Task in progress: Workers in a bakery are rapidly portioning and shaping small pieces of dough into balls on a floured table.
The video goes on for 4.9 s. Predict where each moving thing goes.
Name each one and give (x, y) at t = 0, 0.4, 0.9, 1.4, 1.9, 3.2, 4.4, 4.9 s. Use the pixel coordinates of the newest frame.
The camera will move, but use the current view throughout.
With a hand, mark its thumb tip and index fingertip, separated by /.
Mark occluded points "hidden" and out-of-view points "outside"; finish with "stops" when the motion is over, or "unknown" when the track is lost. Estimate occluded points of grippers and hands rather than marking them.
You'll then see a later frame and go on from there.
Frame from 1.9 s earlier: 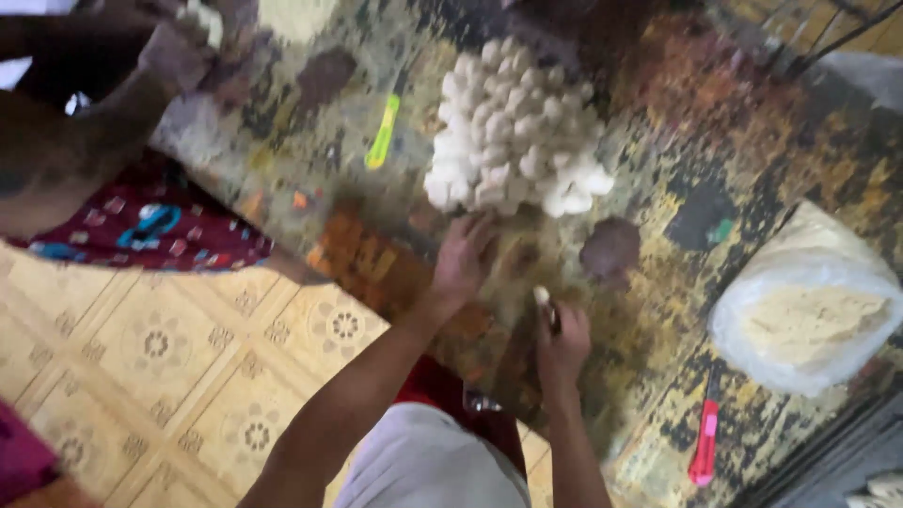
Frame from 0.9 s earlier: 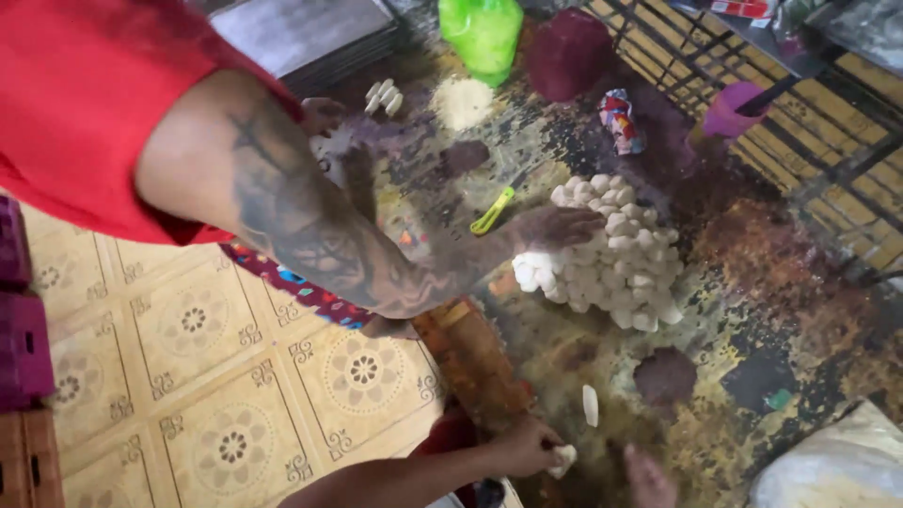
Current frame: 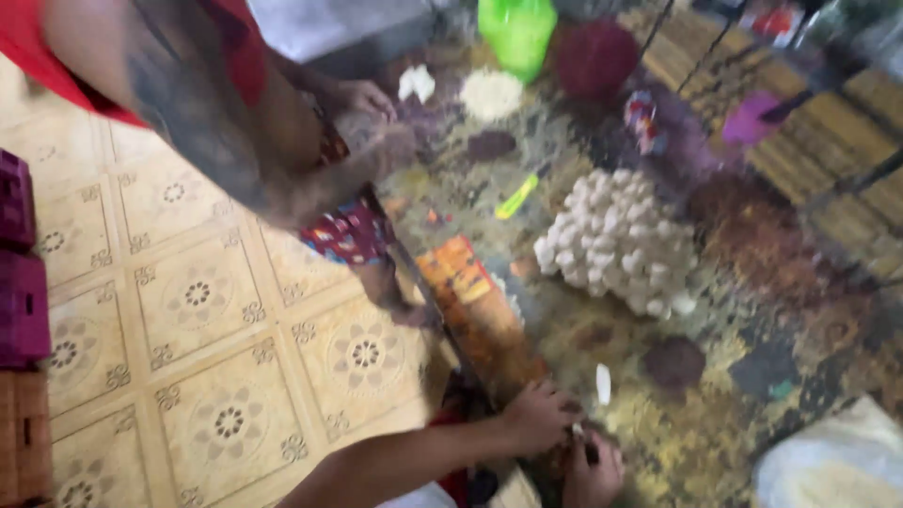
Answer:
white dough piece: (576, 429) (574, 433) (568, 434) (558, 453) hidden (614, 404) stops
left hand: (563, 440)/(576, 425) (570, 439)/(579, 426) (568, 438)/(578, 421) (562, 448)/(574, 435) (556, 448)/(570, 436) (568, 287)/(567, 279) (573, 435)/(570, 433) (568, 445)/(574, 443)
right hand: (574, 440)/(588, 437) (573, 446)/(590, 430) (572, 451)/(584, 450) (565, 465)/(576, 444) (559, 456)/(565, 444) (653, 369)/(665, 360) (581, 458)/(579, 445) (573, 453)/(581, 444)

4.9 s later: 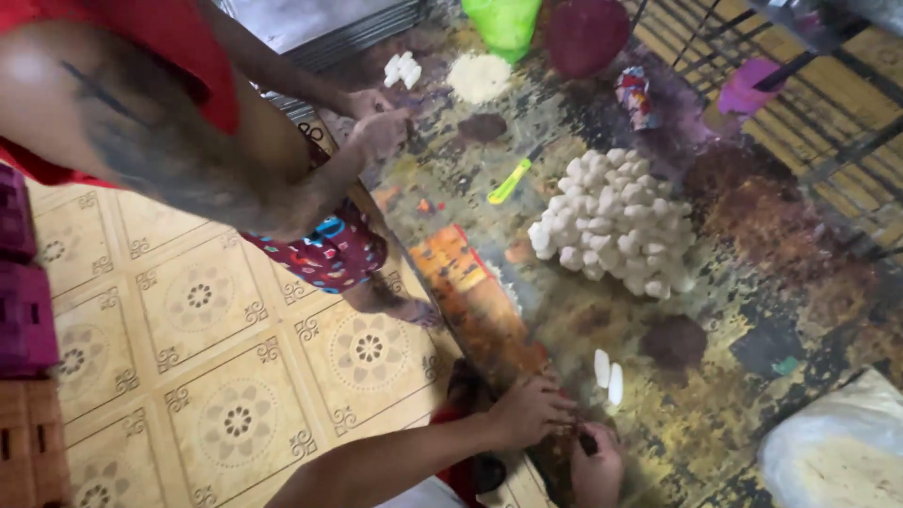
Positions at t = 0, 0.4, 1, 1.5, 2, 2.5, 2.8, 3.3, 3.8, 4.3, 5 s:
white dough piece: (568, 416) (566, 413) (567, 423) (558, 429) (567, 422) (589, 382) stops
white dough piece: hidden hidden hidden hidden hidden hidden hidden hidden (506, 259) (559, 404) (559, 416)
left hand: (568, 424)/(574, 422) (563, 416)/(566, 408) (569, 428)/(577, 415) (563, 431)/(573, 416) (543, 424)/(575, 399) (546, 273)/(546, 262) (551, 232)/(545, 229) (539, 307)/(541, 294) (508, 270)/(503, 262) (558, 417)/(562, 422) (551, 423)/(577, 400)
right hand: (574, 431)/(582, 422) (570, 428)/(579, 414) (567, 440)/(581, 418) (567, 450)/(576, 431) (576, 437)/(580, 431) (612, 401)/(620, 400) (655, 369)/(667, 359) (633, 341)/(633, 344) (567, 311)/(580, 302) (554, 443)/(566, 419) (556, 431)/(568, 410)

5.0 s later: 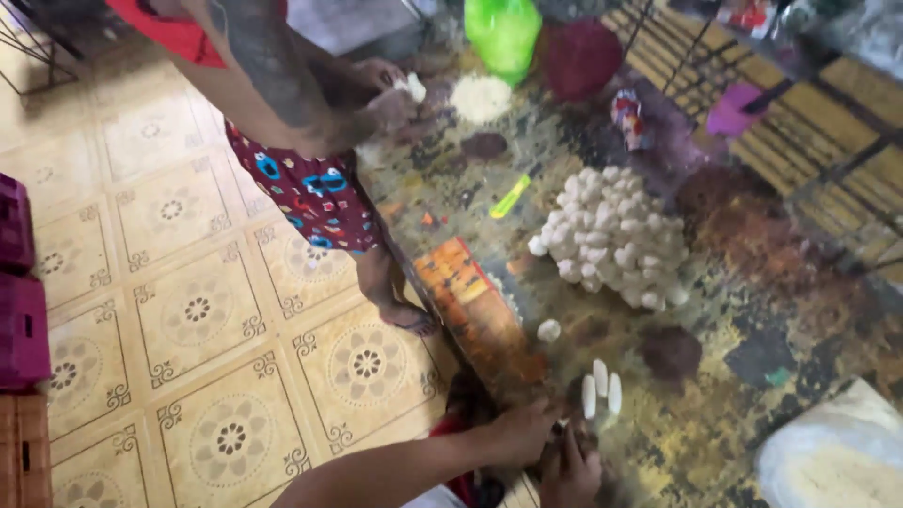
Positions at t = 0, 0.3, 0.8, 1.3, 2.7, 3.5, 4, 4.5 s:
white dough piece: (562, 423) (556, 422) (552, 419) (552, 424) (613, 395) (608, 406) stops
white dough piece: (549, 330) (549, 330) (549, 330) (549, 330) (549, 330) (540, 382) (561, 417) (560, 419)
left hand: (554, 429)/(579, 407) (552, 423)/(564, 415) (547, 427)/(569, 405) (554, 425)/(572, 409) (577, 375)/(597, 373) (552, 369)/(557, 364) (569, 415)/(573, 419) (560, 417)/(569, 412)
right hand: (558, 438)/(570, 418) (559, 429)/(568, 431) (554, 433)/(569, 418) (553, 445)/(563, 431) (619, 407)/(626, 407) (659, 359)/(664, 361) (562, 450)/(577, 418) (569, 427)/(578, 408)

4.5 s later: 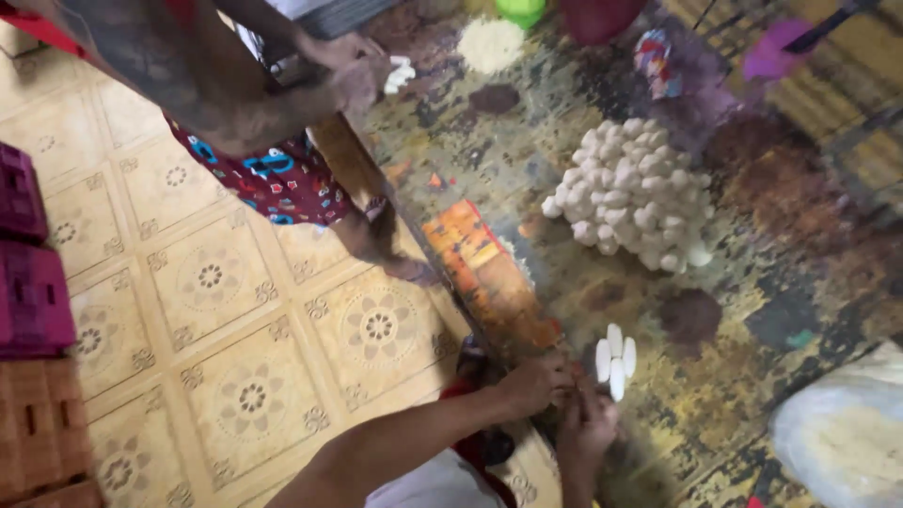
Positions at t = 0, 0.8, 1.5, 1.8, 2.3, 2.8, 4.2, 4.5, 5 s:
white dough piece: (567, 394) (566, 397) (558, 407) (560, 406) (587, 376) (590, 384) stops
left hand: (567, 394)/(577, 389) (563, 395)/(580, 377) (568, 410)/(581, 391) (569, 411)/(575, 395) (555, 358)/(563, 339) (566, 298)/(562, 288) (568, 404)/(567, 403) (553, 424)/(564, 416) (556, 412)/(574, 389)
right hand: (577, 403)/(586, 384) (569, 410)/(578, 394) (568, 416)/(574, 410) (565, 414)/(579, 404) (590, 384)/(603, 383) (685, 340)/(701, 336) (558, 430)/(566, 407) (559, 424)/(572, 403) (557, 420)/(569, 401)

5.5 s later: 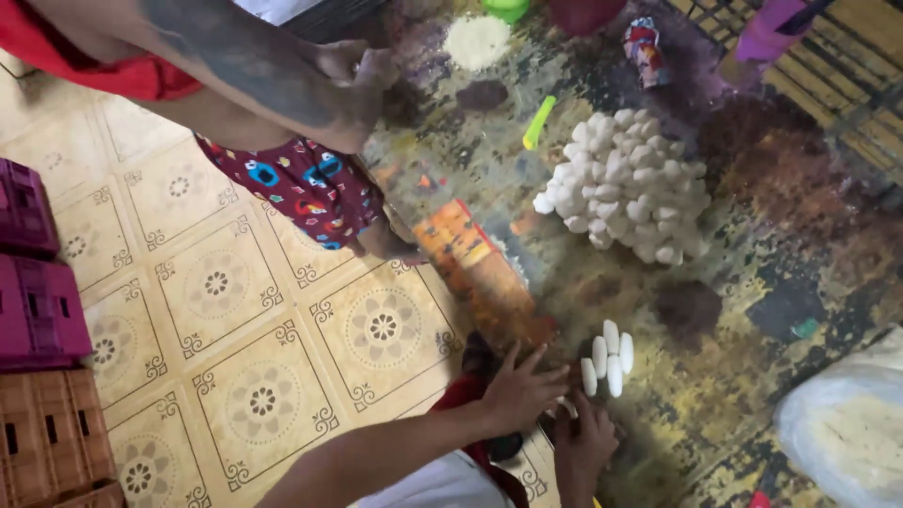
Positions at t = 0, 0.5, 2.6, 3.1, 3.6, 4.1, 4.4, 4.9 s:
white dough piece: (563, 404) (556, 410) (603, 398) stops
red and pink box cutter: (759, 500) (759, 500) hidden hidden (627, 425) (625, 415) stops
left hand: (555, 405)/(569, 389) (556, 414)/(572, 394) (624, 369)/(637, 341) (627, 363)/(643, 335) (622, 379)/(642, 351) (620, 380)/(639, 354) (622, 377)/(640, 351) (623, 372)/(640, 353)

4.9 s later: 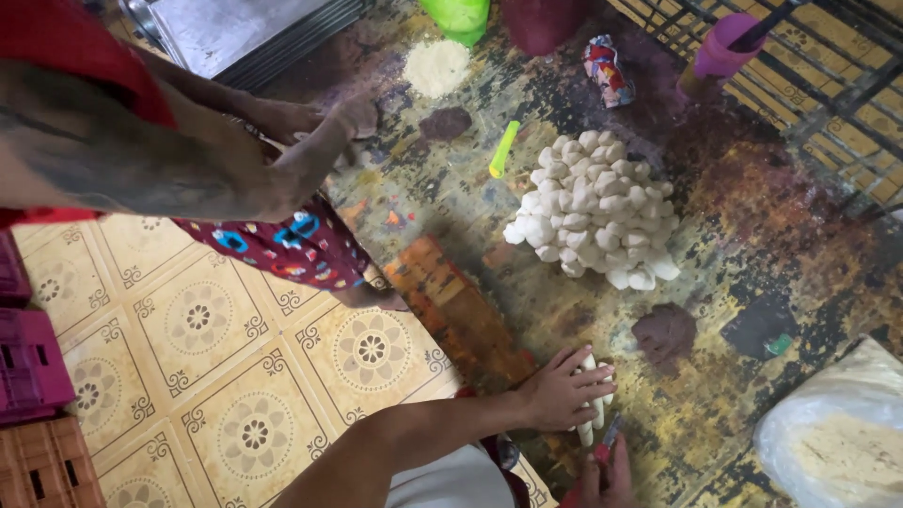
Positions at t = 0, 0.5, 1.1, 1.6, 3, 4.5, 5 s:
red and pink box cutter: (602, 450) (593, 462) (576, 487) (586, 439) (562, 448) hidden hidden
left hand: (599, 409)/(615, 388) (594, 402)/(615, 381) (591, 412)/(609, 393) (591, 403)/(607, 384) (573, 396)/(593, 377) (560, 383)/(577, 361) (567, 389)/(604, 361)
right hand: (592, 457)/(622, 435) (583, 452)/(610, 425) (569, 463)/(585, 430) (578, 428)/(597, 398) (553, 434)/(572, 399) unknown

